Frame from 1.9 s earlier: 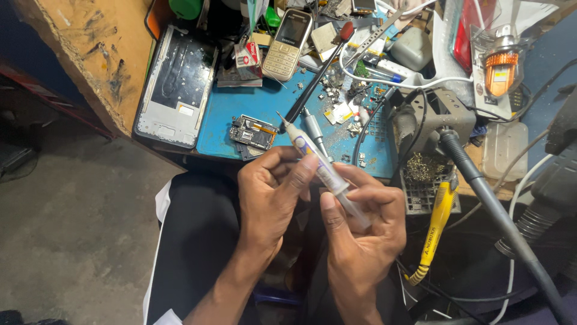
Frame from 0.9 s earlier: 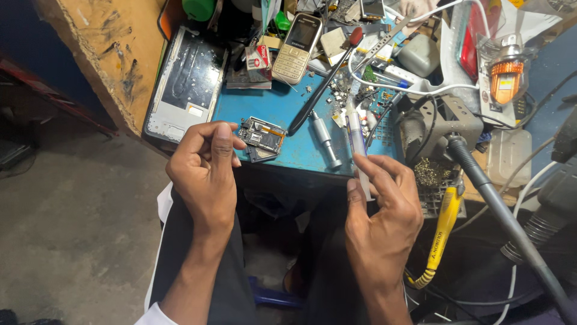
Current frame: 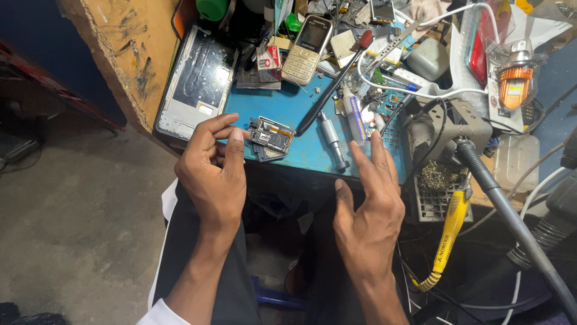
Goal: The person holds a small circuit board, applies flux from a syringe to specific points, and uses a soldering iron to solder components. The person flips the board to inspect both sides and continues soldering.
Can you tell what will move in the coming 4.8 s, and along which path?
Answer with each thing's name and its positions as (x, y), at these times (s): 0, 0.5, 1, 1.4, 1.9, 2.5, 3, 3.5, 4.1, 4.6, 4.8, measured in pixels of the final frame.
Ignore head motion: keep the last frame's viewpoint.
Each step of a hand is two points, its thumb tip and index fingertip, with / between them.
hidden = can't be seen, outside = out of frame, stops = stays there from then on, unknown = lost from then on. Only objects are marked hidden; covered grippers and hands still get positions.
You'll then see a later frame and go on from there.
left hand: (241, 130)/(235, 116) (237, 133)/(234, 120) (232, 133)/(230, 121) (230, 133)/(229, 121) (235, 135)/(231, 119) (239, 118)/(235, 106) (253, 117)/(241, 101) (250, 117)/(237, 102) (243, 125)/(236, 113) (252, 130)/(238, 115) (255, 133)/(241, 117)
right hand: (340, 185)/(356, 144) (320, 167)/(327, 147) (261, 156)/(271, 117) (261, 156)/(271, 114) (264, 156)/(272, 116) (268, 159)/(279, 112) (268, 159)/(283, 113) (267, 158)/(286, 117) (267, 159)/(285, 115) (267, 158)/(280, 115) (267, 157)/(280, 114)

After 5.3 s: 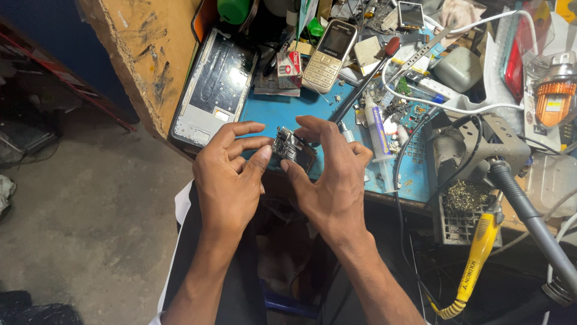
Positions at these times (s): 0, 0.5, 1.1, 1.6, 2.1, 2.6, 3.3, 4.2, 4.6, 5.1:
small phone circuit board with attached screen: (293, 150) (292, 145) (306, 158) (318, 162) (319, 164) (320, 164) (322, 164) (328, 166) stops
left hand: (269, 147)/(261, 127) (276, 147)/(263, 126) (278, 150)/(272, 131) (294, 172)/(281, 126) (297, 176)/(280, 111) (289, 173)/(272, 105) (291, 170)/(271, 102) (341, 183)/(328, 102) (344, 179)/(343, 105) (339, 180)/(344, 106)
right hand: (284, 168)/(302, 121) (287, 168)/(309, 116) (311, 174)/(335, 121) (329, 186)/(347, 144) (335, 190)/(348, 155) (334, 187)/(353, 151) (333, 188)/(354, 152) (331, 188)/(365, 146) (330, 188)/(368, 145) (327, 190)/(370, 145)

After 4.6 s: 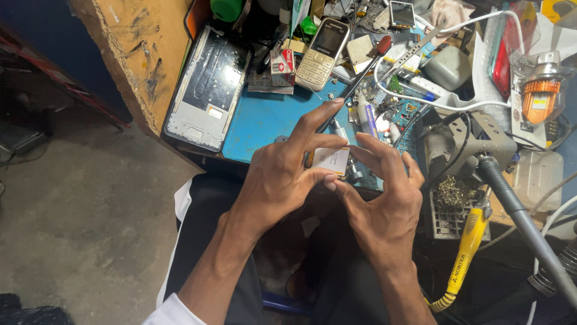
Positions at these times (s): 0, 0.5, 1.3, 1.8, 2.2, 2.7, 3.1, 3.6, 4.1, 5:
left hand: (338, 173)/(335, 99) (333, 174)/(337, 101) (323, 190)/(336, 124) (324, 179)/(339, 140) (319, 179)/(334, 145) (318, 179)/(336, 145) (320, 176)/(336, 146) (320, 176)/(336, 147) (320, 177)/(335, 149) (336, 184)/(339, 151)
right hand: (324, 183)/(361, 140) (321, 185)/(363, 140) (325, 182)/(363, 138) (322, 185)/(359, 142) (361, 175)/(374, 160) (360, 175)/(365, 158) (353, 171)/(356, 160) stops

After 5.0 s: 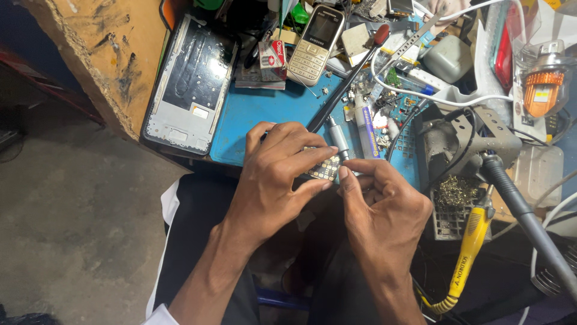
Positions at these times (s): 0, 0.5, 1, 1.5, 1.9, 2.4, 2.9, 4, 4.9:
small phone circuit board with attached screen: (321, 166) (319, 167) (310, 165) (308, 167) (279, 151) (279, 148) (312, 166) stops
dark gray soldering iron: (527, 220) (527, 220) (527, 220) (538, 246) (542, 290) (507, 235) (451, 233) (420, 241) (420, 244)
left hand: (330, 186)/(333, 152) (324, 184)/(328, 148) (311, 182)/(318, 151) (313, 183)/(317, 153) (325, 170)/(333, 151) (328, 168)/(330, 158) (323, 166)/(325, 155) (323, 163)/(323, 154) (324, 160)/(320, 154)
right hand: (347, 171)/(352, 165) (437, 260)/(444, 231) (505, 257)/(540, 222) (539, 248)/(555, 220) (516, 289)/(546, 262) (479, 215)/(516, 195) (428, 216)/(442, 199) (380, 213)/(387, 198) (382, 217)/(390, 201)

